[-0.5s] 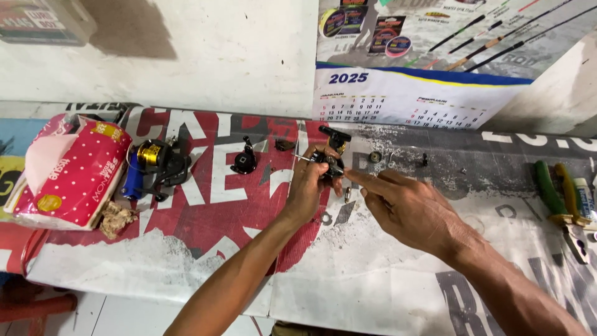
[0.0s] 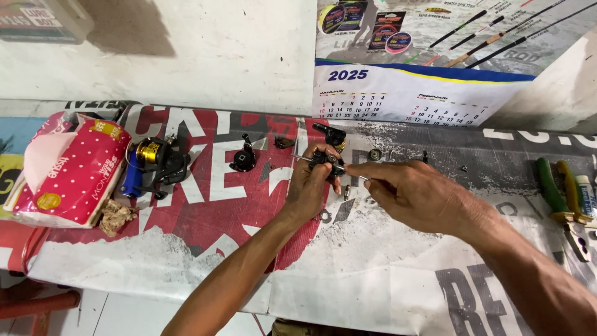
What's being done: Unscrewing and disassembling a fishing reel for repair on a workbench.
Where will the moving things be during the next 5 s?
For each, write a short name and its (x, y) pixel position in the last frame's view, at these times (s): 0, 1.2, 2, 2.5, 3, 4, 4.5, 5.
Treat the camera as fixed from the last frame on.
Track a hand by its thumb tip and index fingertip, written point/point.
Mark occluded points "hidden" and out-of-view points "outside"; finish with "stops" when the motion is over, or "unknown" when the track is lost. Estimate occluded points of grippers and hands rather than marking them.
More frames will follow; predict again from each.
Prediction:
left hand: (329, 163)/(334, 157) (330, 175)/(333, 160) (327, 169)/(334, 156) (327, 164)/(335, 155) (335, 169)/(341, 163) (320, 159)/(332, 159) (321, 161)/(333, 157) (328, 165)/(339, 165)
right hand: (375, 186)/(349, 173) (382, 200)/(357, 181) (384, 202)/(360, 178) (372, 195)/(351, 174) (380, 192)/(354, 178) (369, 185)/(350, 168) (372, 186)/(350, 169) (380, 181)/(353, 172)

